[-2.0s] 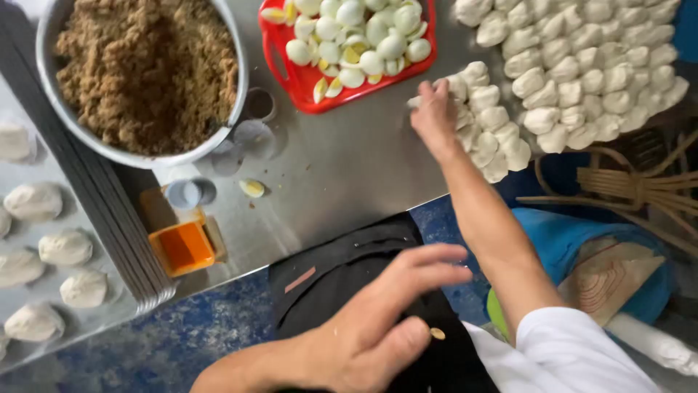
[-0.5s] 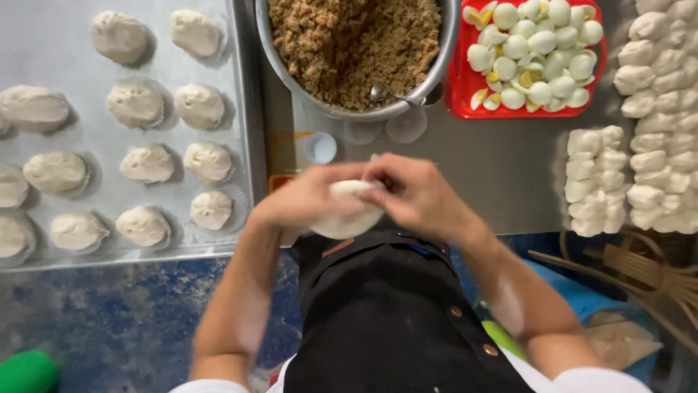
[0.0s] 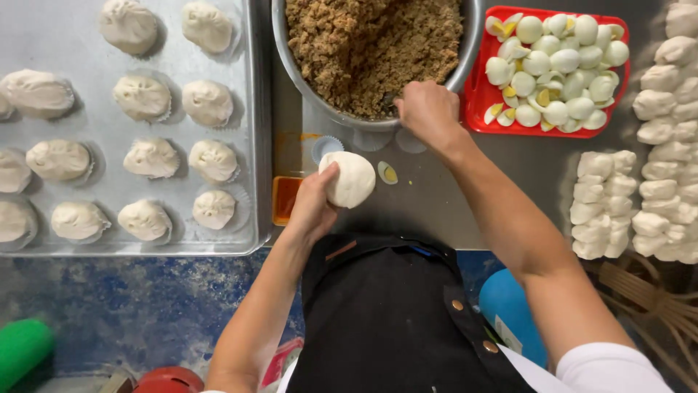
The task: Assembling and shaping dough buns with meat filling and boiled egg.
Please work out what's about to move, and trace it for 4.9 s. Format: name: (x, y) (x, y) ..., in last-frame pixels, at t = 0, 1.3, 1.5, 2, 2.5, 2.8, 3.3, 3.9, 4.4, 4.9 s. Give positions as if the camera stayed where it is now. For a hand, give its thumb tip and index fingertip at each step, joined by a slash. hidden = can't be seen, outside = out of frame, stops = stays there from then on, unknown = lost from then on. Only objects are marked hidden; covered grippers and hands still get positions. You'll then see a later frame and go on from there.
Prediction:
white dough bun: (348, 179) (327, 71) (305, 84) (348, 99) (352, 100) (348, 118) (353, 170) (376, 170) (388, 179) (392, 165)
metal spoon: (393, 103) (379, 69) (359, 95) (373, 86) (403, 85) (421, 88) stops
left hand: (333, 166)/(348, 165) (310, 66)/(325, 58) (289, 74)/(302, 65) (337, 91)/(346, 85) (358, 89)/(357, 83) (346, 121)/(349, 104) (343, 166)/(352, 149) (382, 174)/(382, 156) (395, 190)/(387, 157) (399, 181)/(388, 145)
right hand: (396, 103)/(413, 105) (402, 104)/(391, 80) (381, 102)/(370, 92) (393, 105)/(382, 96) (425, 120)/(422, 100) (444, 135)/(448, 116) (394, 177)/(399, 166) (395, 196)/(399, 186) (419, 197)/(422, 184) (421, 193)/(429, 179)

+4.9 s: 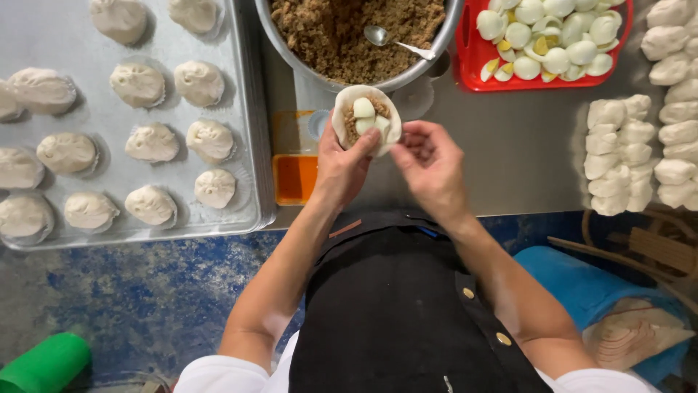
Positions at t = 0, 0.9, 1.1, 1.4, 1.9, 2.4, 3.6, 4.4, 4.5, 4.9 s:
white dough bun: (366, 120) (392, 143) (394, 150) (392, 149) (402, 151) (400, 133) (402, 165) (401, 145) (398, 145) (399, 151)
boiled egg wedge: (365, 114) (389, 138) (390, 151) (389, 141) hidden hidden hidden hidden hidden hidden
left hand: (374, 134)/(362, 103) (389, 151)/(396, 122) (390, 159)/(403, 130) (397, 149)/(403, 131) (399, 162)/(412, 124) (388, 136)/(391, 105) (377, 146)/(418, 137) (374, 124)/(408, 125) (373, 125)/(408, 123) (378, 128)/(400, 125)
right hand: (395, 142)/(402, 128) (414, 149)/(420, 136) (414, 152)/(422, 123) (410, 155)/(413, 137) (407, 161)/(407, 145) (405, 151)/(410, 129) (413, 174)/(415, 158) (413, 151)/(421, 134) (412, 152)/(418, 139) (412, 158)/(415, 147)

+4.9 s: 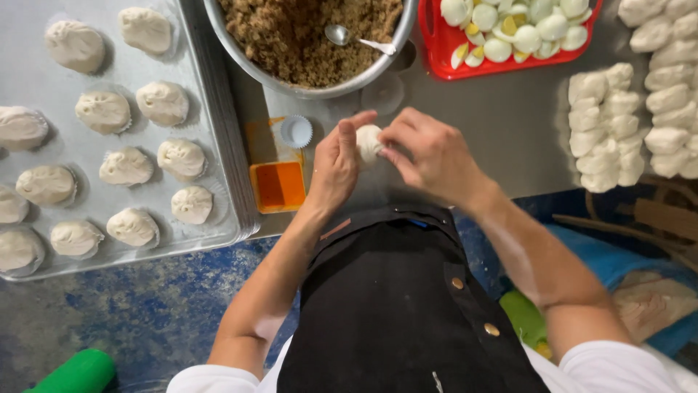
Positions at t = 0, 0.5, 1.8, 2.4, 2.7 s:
white dough bun: (369, 144) (364, 158) (610, 137) (674, 49) (674, 49)
white paper bun liner: (339, 106) (339, 106) (476, 136) (484, 136) (484, 136)
left hand: (345, 122)/(373, 117) (343, 136)/(368, 135) (451, 126)/(457, 137) (352, 241)/(360, 206) (350, 254)/(362, 212)
right hand: (383, 150)/(385, 138) (369, 184)/(371, 135) (520, 148)/(554, 127) (451, 228)/(452, 222) (445, 224)/(452, 215)

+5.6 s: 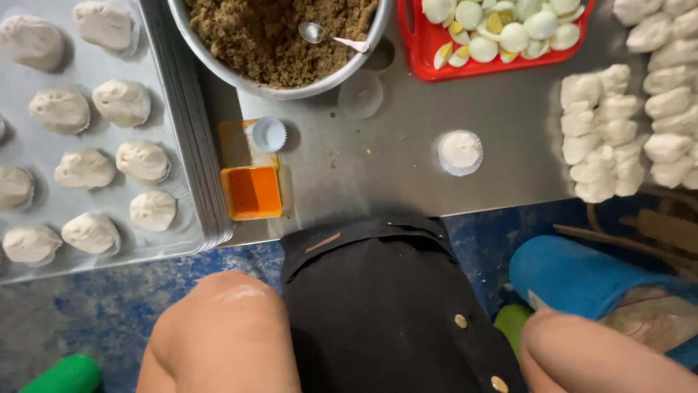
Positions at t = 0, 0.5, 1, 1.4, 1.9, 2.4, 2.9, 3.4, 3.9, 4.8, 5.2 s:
white dough bun: hidden hidden (555, 181) (523, 157) (465, 124) (377, 129) (290, 166) (241, 161) (238, 130) (234, 126) (251, 119)
metal spoon: (332, 38) (332, 38) (332, 38) (332, 38) (332, 38) (332, 38) (332, 38) (254, 15) (278, 57) (282, 86) (297, 80)
white paper bun liner: (460, 156) (460, 156) (460, 156) (449, 158) (449, 165) stops

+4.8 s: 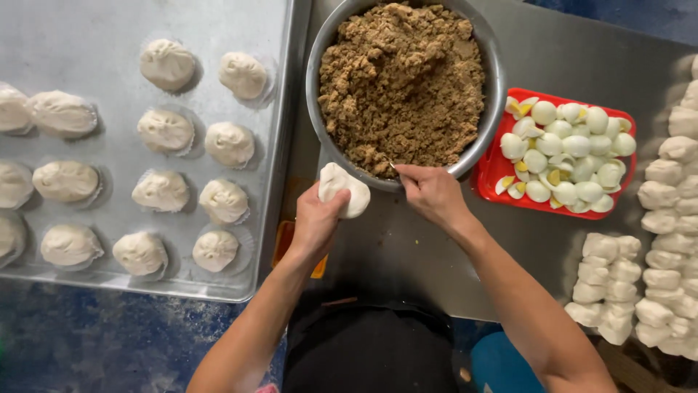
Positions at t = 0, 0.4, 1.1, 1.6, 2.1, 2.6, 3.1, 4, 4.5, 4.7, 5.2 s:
white dough bun: (345, 189) (366, 191) (348, 160) (388, 179) (390, 172) (391, 172) (390, 181) (379, 247) (384, 246) (388, 246) (399, 249)
metal spoon: (393, 166) (410, 168) (407, 160) (422, 171) (414, 172) (429, 172) (414, 170) stops
boiled egg wedge: hidden hidden hidden hidden hidden hidden (521, 152) (426, 255) (425, 259) (428, 255) (420, 249)
left hand: (346, 190)/(349, 176) (359, 180)/(368, 172) (340, 149)/(345, 137) (377, 166)/(389, 159) (393, 163)/(392, 149) (395, 166)/(396, 150) (372, 161)/(392, 158) (385, 245)/(387, 232) (390, 244)/(394, 231) (392, 242)/(397, 229) (396, 239)/(405, 229)
right hand: (410, 173)/(400, 164) (425, 175)/(414, 167) (421, 179)/(413, 167) (435, 199)/(430, 180) (437, 207)/(436, 184) (450, 198)/(452, 178) (511, 159)/(532, 138) (412, 257)/(424, 245) (429, 259)/(427, 247) (434, 262)/(429, 246) (423, 255)/(422, 244)

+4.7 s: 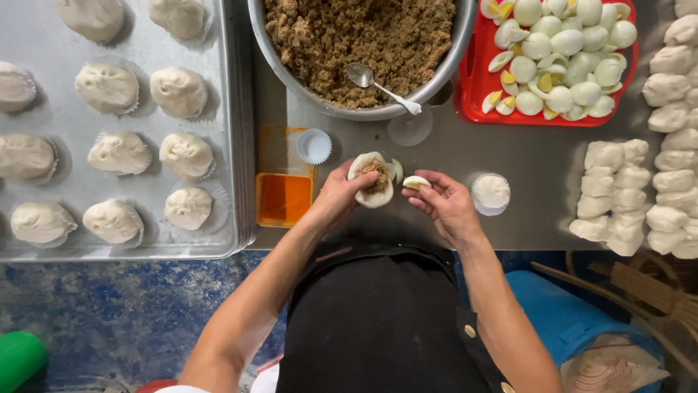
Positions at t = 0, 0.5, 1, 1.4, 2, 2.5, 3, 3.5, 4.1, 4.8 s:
white dough bun: (371, 179) (380, 176) (376, 171) (384, 181) (384, 163) (396, 185) (392, 189) (394, 199) (392, 170) (375, 200)
boiled egg wedge: (416, 182) (401, 171) (385, 173) (384, 177) (384, 163) (402, 181) (395, 185) hidden hidden hidden
left hand: (374, 172)/(379, 161) (374, 164)/(386, 157) (384, 172)/(385, 151) (388, 186)/(396, 158) (385, 175)/(385, 138) (392, 187)/(401, 155) (389, 194)/(406, 168) (393, 200)/(410, 173) (385, 179)/(390, 142) (336, 229)/(370, 162)
right hand: (422, 187)/(416, 173) (405, 176)/(403, 166) (397, 193)/(393, 171) (402, 180)/(401, 165) (411, 186)/(418, 174) (423, 190)/(435, 170) (410, 192)/(418, 165) (404, 204)/(403, 188) (400, 189)/(405, 163) (401, 209)/(402, 186)

